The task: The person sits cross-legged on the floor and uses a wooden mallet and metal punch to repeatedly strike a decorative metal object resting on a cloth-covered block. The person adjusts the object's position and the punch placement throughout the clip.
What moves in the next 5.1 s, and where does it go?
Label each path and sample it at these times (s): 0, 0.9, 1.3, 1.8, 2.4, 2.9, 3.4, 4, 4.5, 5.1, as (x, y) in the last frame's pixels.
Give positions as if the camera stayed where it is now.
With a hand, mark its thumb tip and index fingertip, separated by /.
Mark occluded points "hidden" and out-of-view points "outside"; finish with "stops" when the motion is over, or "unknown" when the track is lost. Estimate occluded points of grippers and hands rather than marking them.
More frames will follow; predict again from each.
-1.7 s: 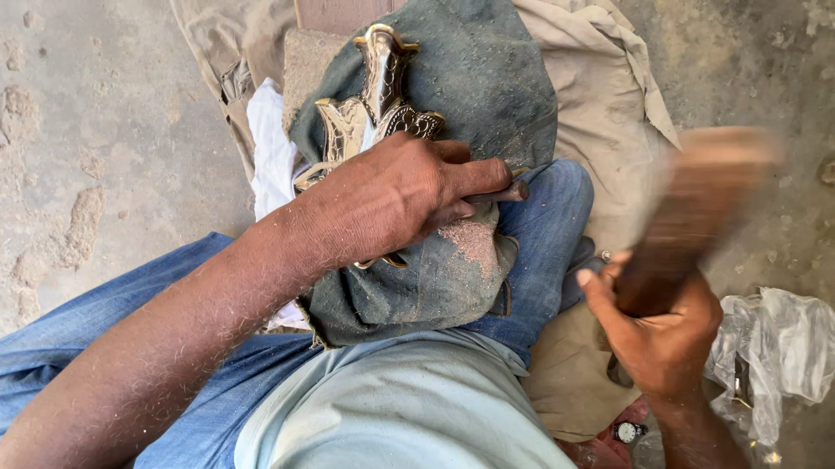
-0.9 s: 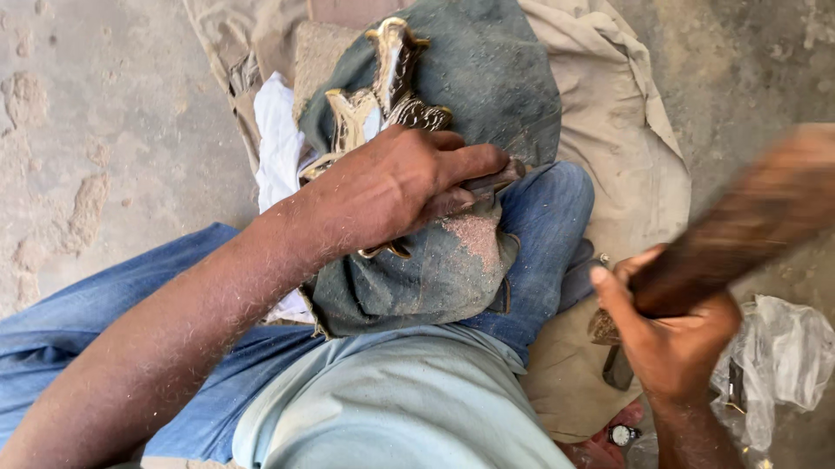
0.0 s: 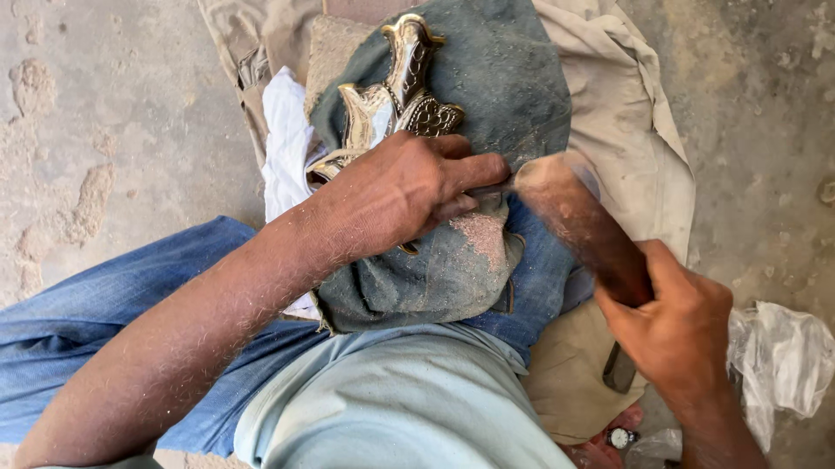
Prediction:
wooden mallet: (594, 238) (708, 227) (629, 230) (702, 245) (658, 252) (682, 263) (581, 262) (569, 257) (581, 266) (720, 315)
metal punch: (488, 189) (491, 195) (481, 198) (491, 201) (487, 205) (490, 211) (473, 216) (466, 216) (459, 215) (458, 209)
left hand: (478, 210)/(500, 173) (463, 213)/(499, 177) (468, 207)/(502, 175) (458, 202)/(505, 180) (452, 193)/(506, 183) (448, 198)/(506, 195) (444, 204)/(493, 199) (439, 201)/(488, 196) (435, 207)/(479, 191) (430, 207)/(482, 190)
right hand: (596, 268)/(618, 259) (595, 268)/(623, 258) (585, 269)/(612, 258) (584, 270)/(606, 266) (580, 277)/(604, 272) (583, 275)/(603, 271) (569, 288)/(592, 274) (571, 277)/(592, 277) (557, 280)/(579, 269) (607, 274)/(625, 279)

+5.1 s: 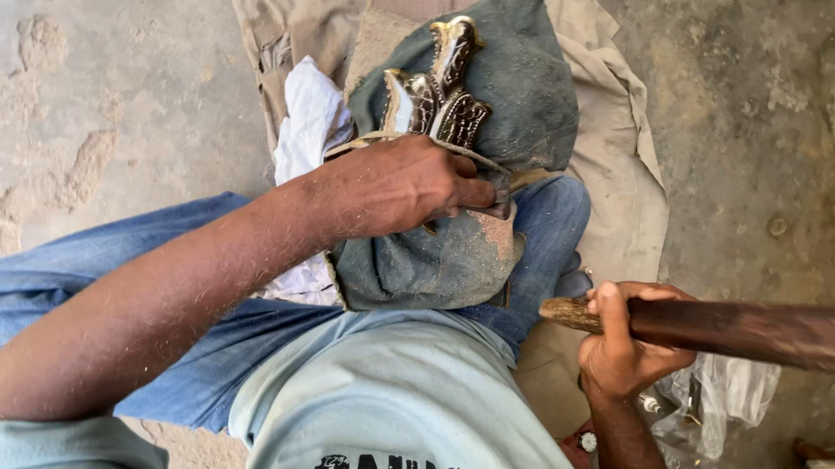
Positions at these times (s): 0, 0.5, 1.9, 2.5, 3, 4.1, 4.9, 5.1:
wooden mallet: (705, 326) (600, 284) (697, 202) (688, 285) (692, 296) (646, 268) (642, 274) (667, 283)
metal punch: (480, 208) (480, 215) (520, 167) (520, 196) (520, 194) (510, 203) (510, 201) (504, 209)
left hand: (454, 204)/(504, 193) (452, 199)/(491, 198) (503, 189)/(540, 145) (504, 200)/(541, 191) (502, 209)/(547, 183) (489, 217)/(527, 194) (498, 196)/(530, 189) (492, 205)/(535, 199)
right hand: (605, 284)/(621, 289) (551, 293)/(566, 292) (617, 249)/(642, 228) (622, 264)/(653, 254) (588, 288)/(622, 280) (583, 288)/(599, 276) (573, 291)/(588, 285) (570, 291)/(590, 285)

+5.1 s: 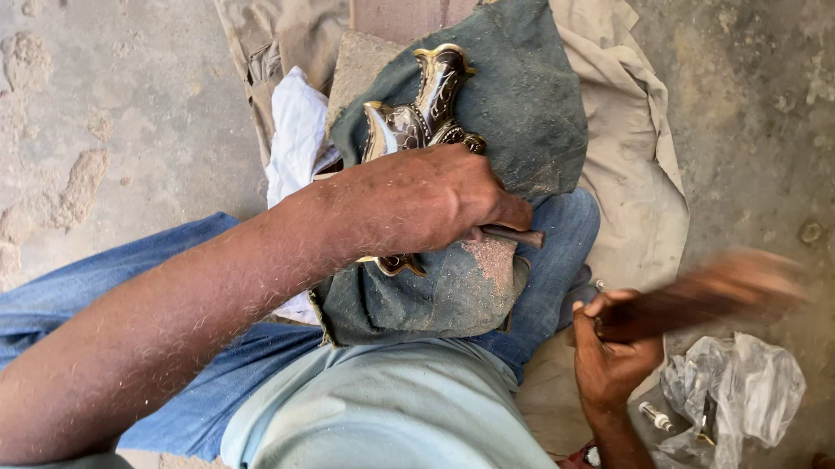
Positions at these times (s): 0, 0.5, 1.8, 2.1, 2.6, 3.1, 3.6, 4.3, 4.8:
wooden mallet: (685, 302) (659, 301) (683, 316) (580, 285) (610, 292) (669, 323) (645, 314) (693, 348) (585, 267)
metal punch: (509, 234) (508, 233) (499, 237) (504, 235) (495, 235) (487, 237) (484, 237) (489, 229) (459, 214)
left hand: (495, 231)/(541, 225) (498, 211)/(536, 215) (485, 215)/(522, 221) (497, 227)/(516, 221) (476, 217)/(521, 221) (466, 221)/(508, 220) (452, 216)/(494, 214) (455, 210)/(502, 206) (442, 232)/(478, 197)
right hand: (582, 306)/(603, 301) (564, 315)/(580, 295) (566, 317)/(583, 305) (569, 320)/(593, 304) (570, 319)/(596, 301) (564, 309)/(582, 305) (558, 315)/(577, 296) (576, 309)/(599, 308) (531, 307)/(553, 282)

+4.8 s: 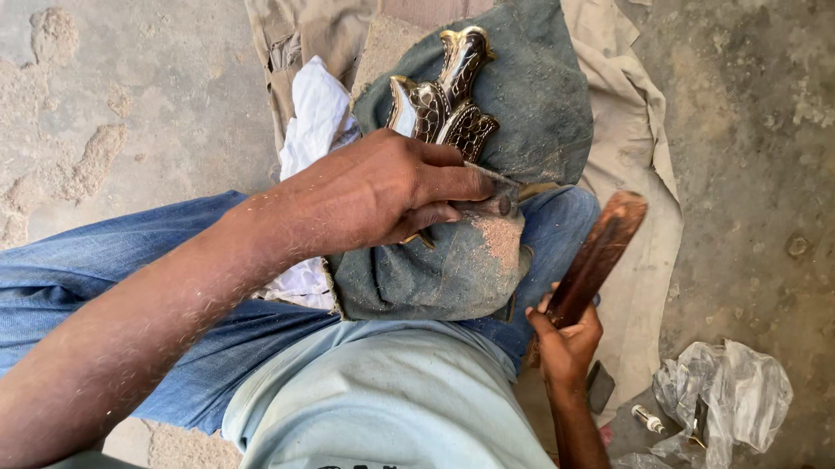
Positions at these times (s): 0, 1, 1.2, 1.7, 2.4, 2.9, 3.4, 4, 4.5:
wooden mallet: (587, 271) (582, 277) (586, 269) (640, 261) (583, 184) (569, 187) (570, 196) (796, 106) outside
metal punch: (480, 206) (358, 131) (335, 117) (346, 116) (364, 137) (332, 141) (327, 123) (494, 15) outside
left hand: (462, 223)/(500, 190) (410, 182)/(421, 134) (361, 151)/(349, 123) (363, 149)/(357, 112) (355, 153)/(367, 114) (346, 164)/(343, 130) (339, 154)/(346, 123) (502, 57)/(499, 6) (501, 43)/outside
right hand: (532, 307)/(555, 283) (536, 309)/(554, 283) (539, 305)/(556, 279) (566, 294)/(594, 262) (494, 242)/(519, 201) (485, 240)/(511, 201) (491, 248)/(515, 208) (646, 180)/(696, 114) (697, 86)/(714, 31)

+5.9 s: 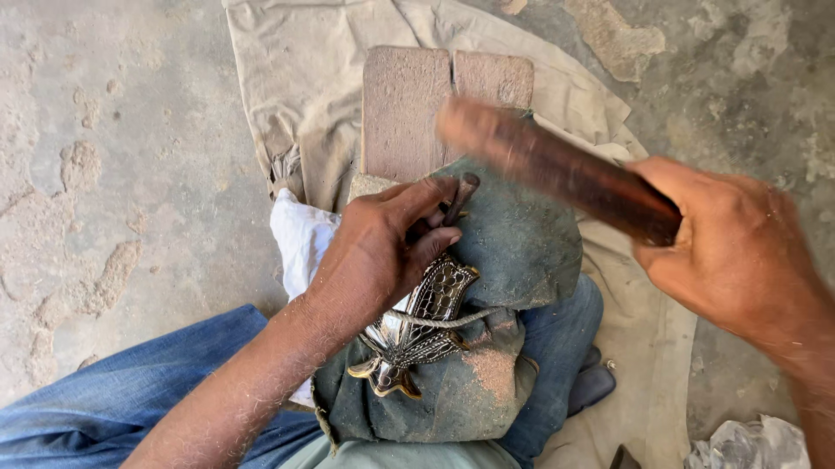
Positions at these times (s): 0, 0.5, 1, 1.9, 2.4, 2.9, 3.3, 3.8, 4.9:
wooden mallet: (581, 180) (628, 119) (610, 137) (565, 168) (526, 143) (783, 155) (671, 71) (754, 8) (625, 143)
metal punch: (459, 201) (460, 204) (460, 208) (459, 205) (456, 207) (434, 172) (433, 171) (450, 176) (459, 184)
left hand: (456, 238)/(457, 185) (457, 245)/(460, 190) (458, 246)/(460, 198) (457, 249)/(458, 193) (455, 247)/(459, 195) (442, 212)/(435, 155) (444, 204)/(439, 150) (450, 217)/(455, 155) (461, 227)/(463, 170)
right hand: (637, 234)/(630, 185) (621, 227)/(624, 181) (618, 233)/(622, 197) (613, 223)/(606, 181) (587, 213)/(586, 166) (675, 220)/(724, 160) (695, 175)/(682, 124) (688, 126)/(669, 89) (700, 209)/(687, 161)

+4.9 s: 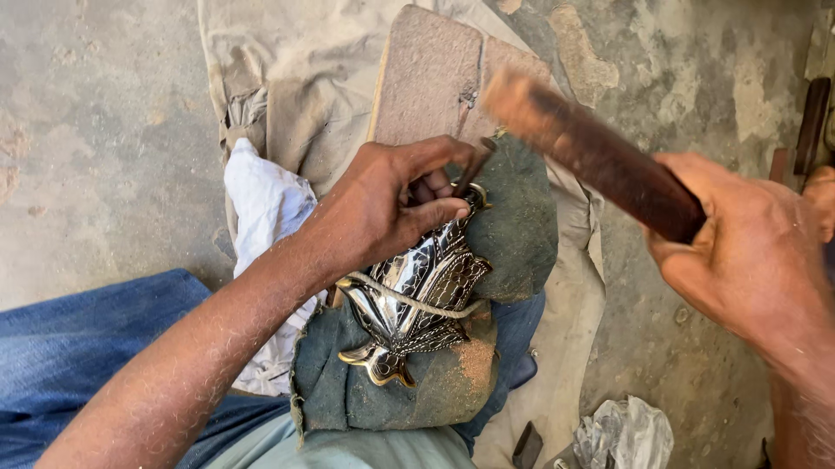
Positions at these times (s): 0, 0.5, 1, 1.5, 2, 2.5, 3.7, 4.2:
wooden mallet: (607, 162) (661, 133) (712, 142) (617, 200) (665, 164) (738, 165) (595, 243) (567, 245)
metal punch: (470, 171) (466, 170) (476, 181) (483, 189) (490, 195) (491, 204) (473, 185) (471, 205)
left hand: (465, 214)/(475, 158) (465, 214)/(475, 162) (466, 218)/(477, 170) (471, 223)/(485, 173) (474, 229)/(497, 175) (475, 234)/(498, 181) (473, 211)/(486, 178) (459, 219)/(493, 190)
right hand: (655, 228)/(654, 187) (651, 222)/(659, 185) (658, 236)/(663, 206) (656, 241)/(667, 207) (646, 248)/(661, 209) (649, 251)/(657, 210) (618, 305)/(653, 273) (606, 305)/(629, 266)

